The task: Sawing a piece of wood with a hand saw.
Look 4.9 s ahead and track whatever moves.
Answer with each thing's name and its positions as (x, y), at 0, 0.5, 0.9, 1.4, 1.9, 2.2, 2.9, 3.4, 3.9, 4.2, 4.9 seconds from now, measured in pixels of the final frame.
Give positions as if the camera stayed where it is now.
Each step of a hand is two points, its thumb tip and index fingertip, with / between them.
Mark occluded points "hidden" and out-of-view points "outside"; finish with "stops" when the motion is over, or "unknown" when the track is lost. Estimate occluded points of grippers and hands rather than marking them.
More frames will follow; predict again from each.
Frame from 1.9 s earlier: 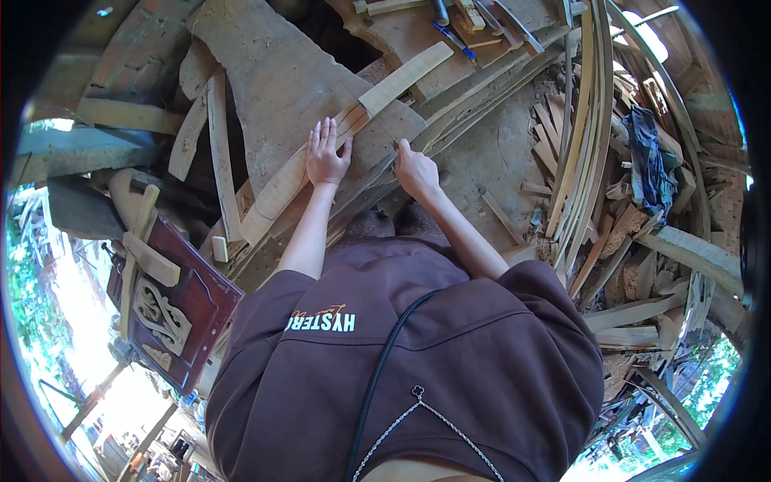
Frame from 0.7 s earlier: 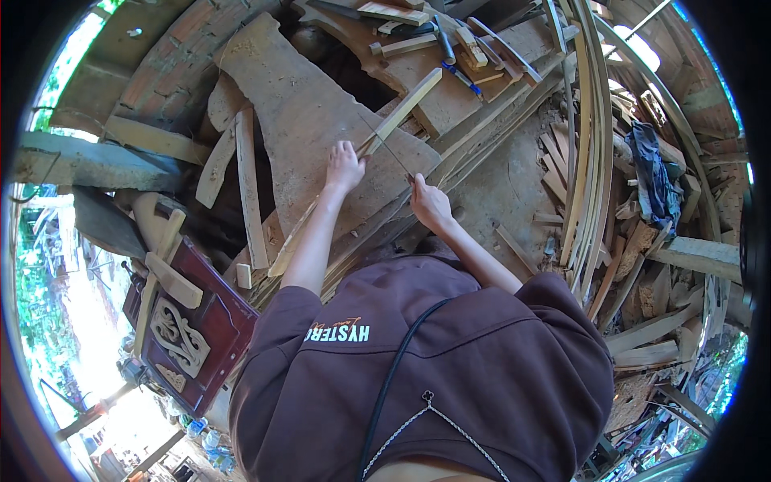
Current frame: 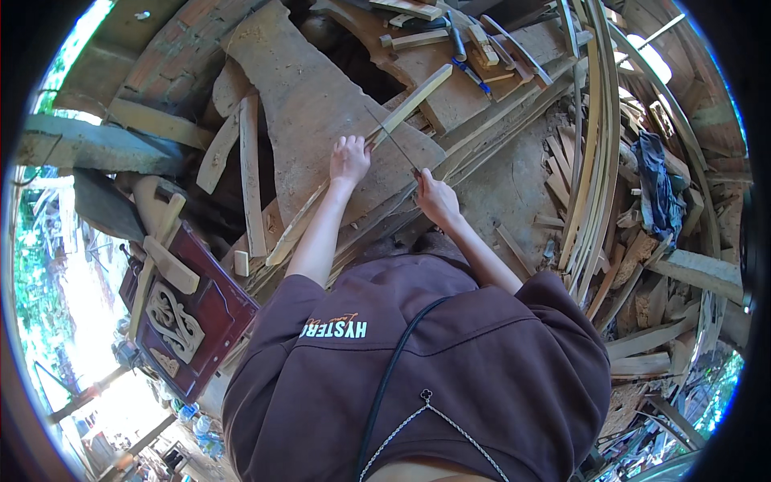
narrow hand saw: (393, 141) (403, 127) (394, 137) (403, 144) (405, 147) (382, 128) (390, 134) (401, 145) stops
right hand: (419, 181)/(425, 181) (435, 166)/(441, 168) (426, 169)/(431, 170) (439, 176)/(444, 174) (439, 179)/(442, 177) (415, 159)/(419, 159) (416, 171)/(422, 171) (434, 178)/(438, 177) (438, 170)/(443, 169) (429, 182)/(436, 183) (433, 175)/(439, 176)

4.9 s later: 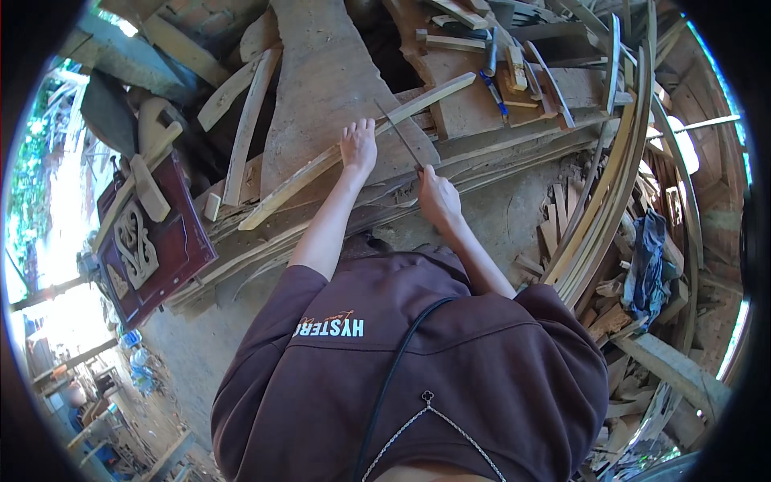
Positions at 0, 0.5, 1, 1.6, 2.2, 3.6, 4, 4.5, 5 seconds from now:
narrow hand saw: (401, 136) (394, 127) (392, 128) (389, 121) (384, 108) (389, 126) (387, 119) (404, 140) (398, 138)
right hand: (422, 176)/(428, 180) (412, 168)/(418, 172) (409, 167)/(415, 171) (406, 157)/(411, 161) (402, 141)/(408, 145) (408, 159)/(413, 162) (407, 150)/(412, 152) (426, 179)/(430, 180) (418, 174)/(422, 175)

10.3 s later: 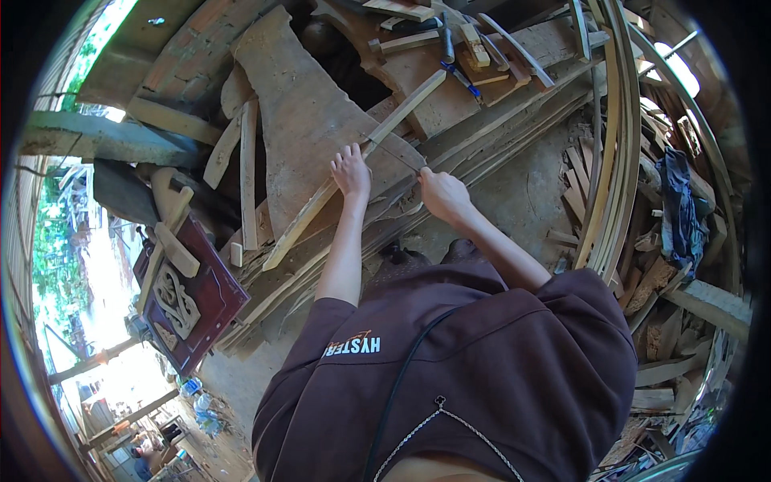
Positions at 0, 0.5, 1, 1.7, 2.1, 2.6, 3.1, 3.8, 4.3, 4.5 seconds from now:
curved light wooden plank: (352, 161) (352, 163) (340, 152) (342, 157) stops
narrow hand saw: (388, 151) (415, 126) (399, 147) (374, 145) (366, 135) (366, 131) (369, 136) (362, 129) (369, 136) (357, 127)
left hand: (361, 157)/(356, 150) (362, 156)/(356, 152) (355, 147)/(335, 135) stops
right hand: (421, 183)/(427, 183) (443, 164)/(451, 168) (431, 181)/(440, 184) (402, 181)/(407, 179) (395, 167)/(401, 166) (392, 164)/(401, 165) (395, 169)/(403, 169) (394, 157)/(400, 155) (398, 168)/(404, 166) (390, 157)/(395, 155)

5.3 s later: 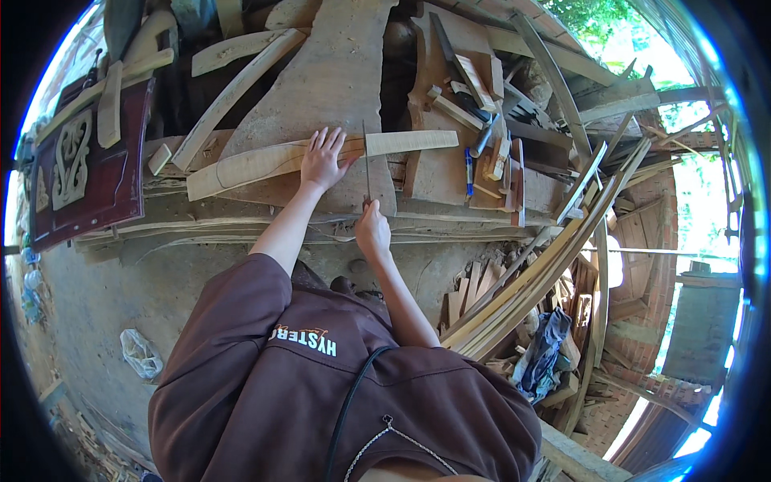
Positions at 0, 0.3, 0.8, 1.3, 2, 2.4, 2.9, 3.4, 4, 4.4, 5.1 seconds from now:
narrow hand saw: (366, 163) (367, 158) (368, 175) (370, 176) (365, 145) (366, 156) (366, 153) (370, 174) (368, 182) (363, 167) (367, 166)
right hand: (366, 208)/(370, 212) (371, 202)/(375, 205) (370, 221)/(374, 224) (367, 221)/(371, 223) (368, 191)/(373, 194) (369, 202)/(373, 205) (369, 197)/(373, 198) (370, 218)/(374, 223) (370, 228)/(373, 233) (363, 213)/(368, 217) (369, 212)/(374, 216)

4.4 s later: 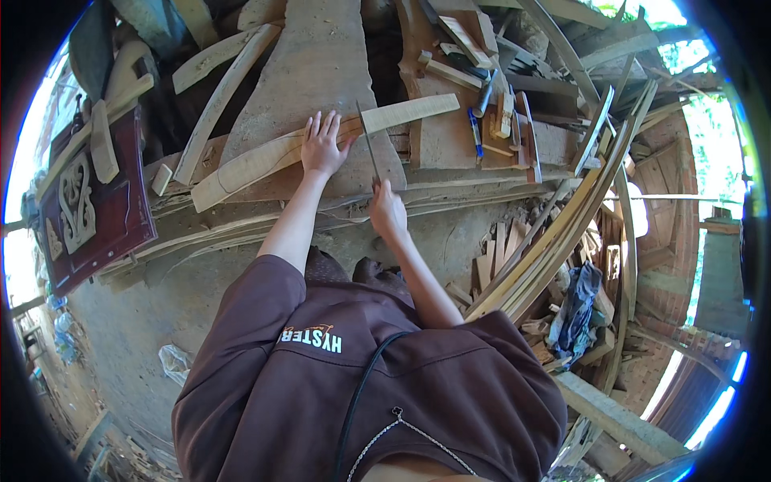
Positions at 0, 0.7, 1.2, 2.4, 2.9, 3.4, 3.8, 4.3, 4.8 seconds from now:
narrow hand saw: (367, 143) (372, 142) (368, 139) (369, 122) (368, 129) (371, 141) (367, 124) (367, 129) (367, 132)
right hand: (375, 190)/(381, 193) (381, 188)/(387, 191) (379, 188)/(384, 188) (379, 166)/(384, 169) (378, 175)/(383, 176) (382, 187)/(386, 190) (375, 165)/(381, 168) (376, 174)/(381, 177) (375, 177)/(381, 180)

